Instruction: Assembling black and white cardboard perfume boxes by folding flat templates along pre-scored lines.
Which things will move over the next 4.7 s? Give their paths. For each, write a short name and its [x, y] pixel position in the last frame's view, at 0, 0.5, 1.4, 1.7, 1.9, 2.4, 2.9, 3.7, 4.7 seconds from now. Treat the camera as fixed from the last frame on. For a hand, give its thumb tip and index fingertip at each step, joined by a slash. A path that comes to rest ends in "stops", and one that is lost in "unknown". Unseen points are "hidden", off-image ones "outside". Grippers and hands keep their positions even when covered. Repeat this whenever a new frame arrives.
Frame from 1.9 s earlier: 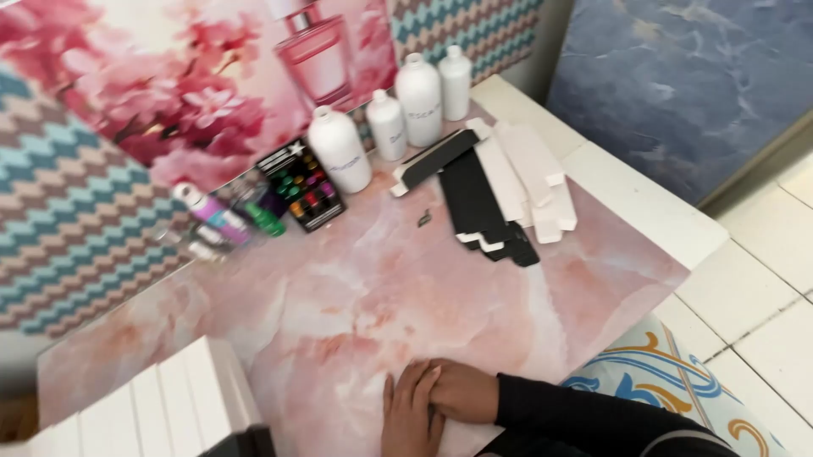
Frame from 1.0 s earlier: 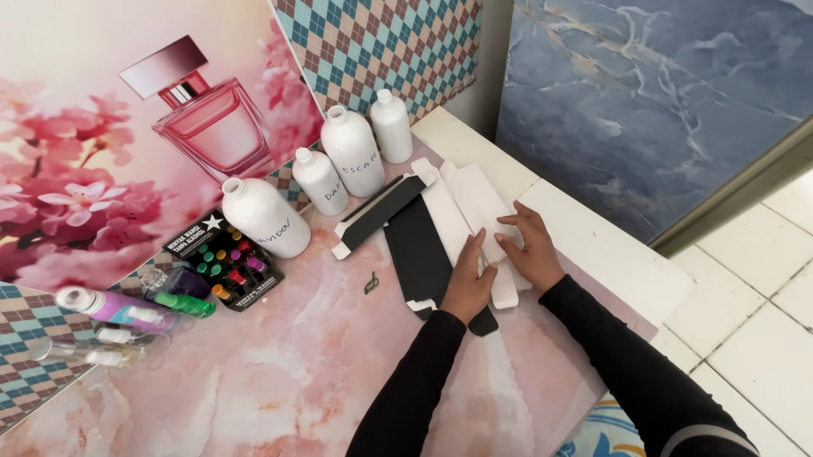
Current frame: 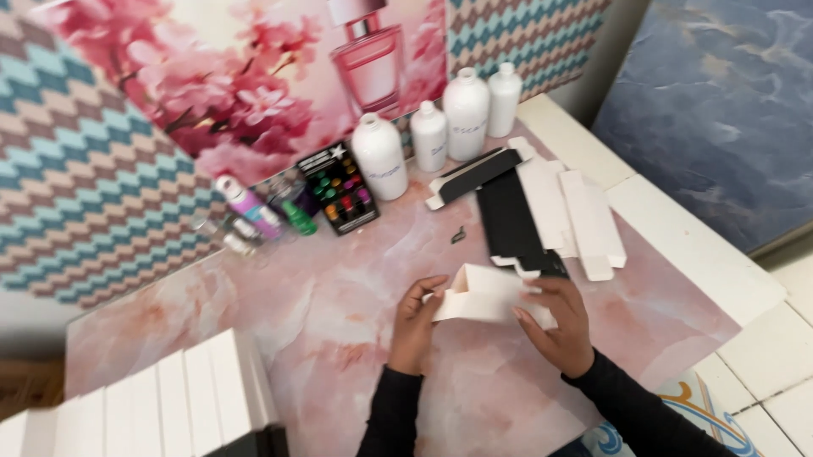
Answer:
white cardboard perfume box: [489, 296] [382, 351] [380, 348] [385, 350] [388, 348] [392, 354] [383, 289] [353, 336] [385, 351]
left hand: [441, 292]/[446, 280] [370, 320]/[360, 302] [360, 313]/[334, 291] [363, 312]/[349, 298] [369, 313]/[361, 311] [368, 314]/[362, 304] [296, 329]/[349, 301] [318, 312]/[322, 302] [365, 319]/[342, 296]
right hand: [520, 309]/[523, 296] [383, 340]/[389, 327] [377, 300]/[379, 302] [378, 302]/[379, 304] [379, 300]/[380, 304] [377, 300]/[382, 307] [423, 254]/[427, 265] [376, 308]/[368, 301] [381, 304]/[378, 293]

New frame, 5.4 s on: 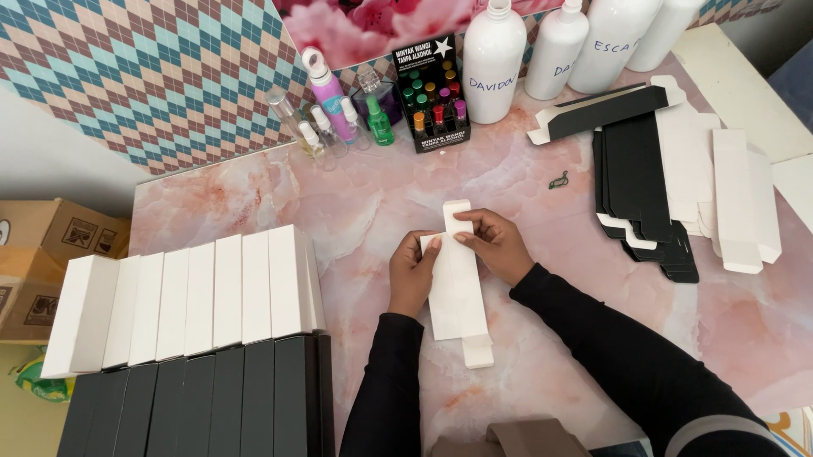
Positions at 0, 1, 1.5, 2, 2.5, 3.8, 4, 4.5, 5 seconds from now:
white cardboard perfume box: [455, 286] [447, 284] [450, 286] [435, 268] [439, 276] [445, 222] [466, 230] [471, 246] [460, 239]
left hand: [433, 239]/[437, 238] [437, 235]/[429, 238] [438, 237]/[428, 239] [404, 228]/[395, 217] [402, 243]/[400, 211] [406, 234]/[431, 212] [418, 236]/[443, 224] [476, 286]/[441, 223] [466, 266]/[444, 227]
right hand: [459, 237]/[457, 217] [453, 238]/[455, 245] [452, 242]/[459, 248] [452, 248]/[449, 249] [450, 262]/[456, 244] [452, 247]/[450, 209] [456, 241]/[458, 208] [466, 268]/[456, 221] [474, 255]/[473, 207]

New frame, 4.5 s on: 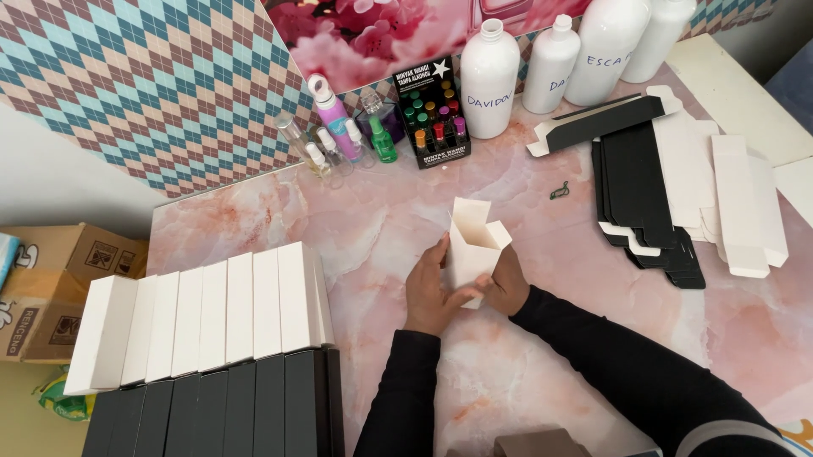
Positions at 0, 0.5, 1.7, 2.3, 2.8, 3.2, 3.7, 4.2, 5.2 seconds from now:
white cardboard perfume box: [473, 256] [461, 250] [455, 267] [453, 266] [450, 264] [446, 262] [448, 260] [451, 255] [455, 266]
left hand: [479, 296]/[442, 235] [468, 276]/[445, 239] [462, 290]/[411, 244] [452, 280]/[436, 253] [454, 283]/[422, 244] [457, 297]/[431, 272] [452, 273]/[425, 251] [448, 267]/[429, 242] [454, 291]/[441, 259]
right hand: [468, 279]/[457, 233] [474, 266]/[472, 218] [448, 290]/[447, 242] [457, 277]/[460, 252] [459, 281]/[468, 245] [452, 285]/[462, 252] [452, 282]/[462, 253] [451, 278]/[460, 247] [465, 286]/[459, 256]

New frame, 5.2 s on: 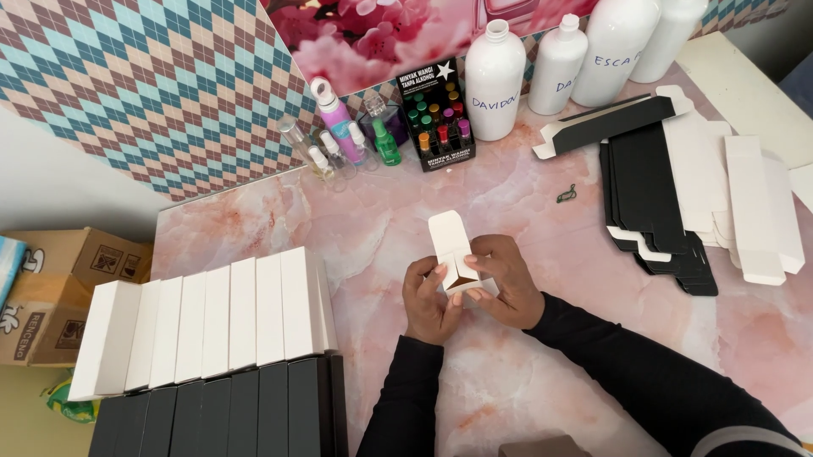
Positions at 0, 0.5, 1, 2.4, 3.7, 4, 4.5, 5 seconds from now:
left hand: [458, 295]/[445, 263] [457, 295]/[450, 265] [459, 299]/[440, 271] [456, 295]/[454, 280] [474, 293]/[434, 270] [479, 300]/[455, 270] [481, 298]/[460, 278] [479, 295]/[445, 251]
right hand: [469, 290]/[463, 260] [470, 285]/[469, 261] [481, 287]/[472, 269] [463, 287]/[467, 275] [473, 290]/[478, 243] [467, 300]/[468, 263] [466, 301]/[471, 268] [487, 294]/[474, 243]

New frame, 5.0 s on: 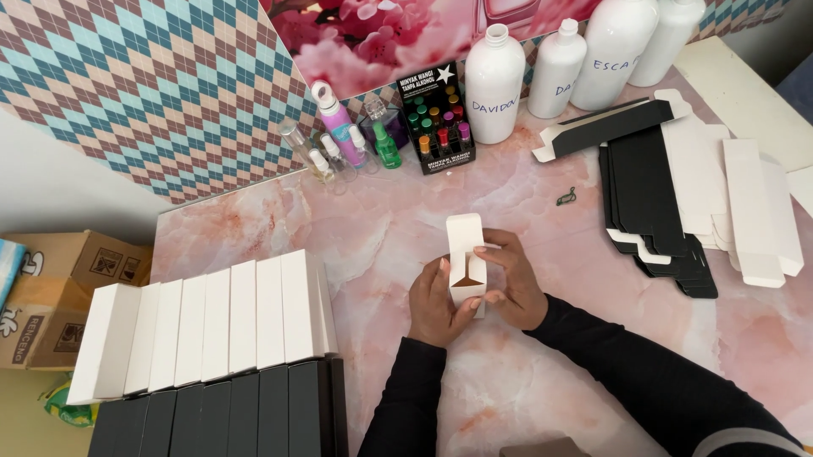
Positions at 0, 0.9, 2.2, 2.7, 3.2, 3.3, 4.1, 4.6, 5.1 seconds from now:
white cardboard perfume box: [467, 274] [469, 273] [467, 271] [468, 270] [468, 277] [469, 277] [478, 275] [491, 249] [492, 257]
left hand: [479, 298]/[445, 254] [476, 297]/[450, 256] [479, 299]/[452, 267] [478, 297]/[451, 263] [476, 300]/[445, 266] [480, 299]/[448, 267] [465, 295]/[428, 257] [501, 309]/[479, 245] [507, 313]/[479, 264]
right hand: [488, 297]/[474, 247] [460, 296]/[464, 271] [475, 294]/[481, 252] [471, 288]/[502, 226] [466, 297]/[468, 275] [471, 288]/[472, 274] [484, 263]/[484, 241] [482, 241]/[510, 190] [473, 283]/[480, 199]

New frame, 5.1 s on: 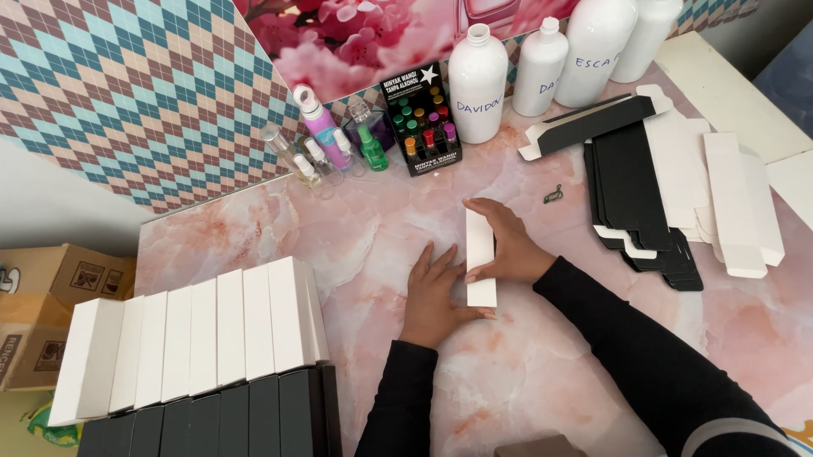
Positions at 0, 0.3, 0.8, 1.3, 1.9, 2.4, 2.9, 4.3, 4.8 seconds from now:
left hand: [497, 313]/[468, 265] [499, 322]/[475, 266] [483, 297]/[459, 245] [492, 312]/[473, 248] [498, 322]/[475, 261] [495, 317]/[466, 246] [496, 320]/[471, 257] stops
right hand: [463, 284]/[466, 200] [500, 205]/[500, 191] [471, 248]/[478, 195] [486, 215]/[500, 189] [468, 271]/[469, 198] [485, 220]/[495, 188] [495, 207]/[492, 199] [461, 270]/[465, 202] [493, 204]/[484, 202]

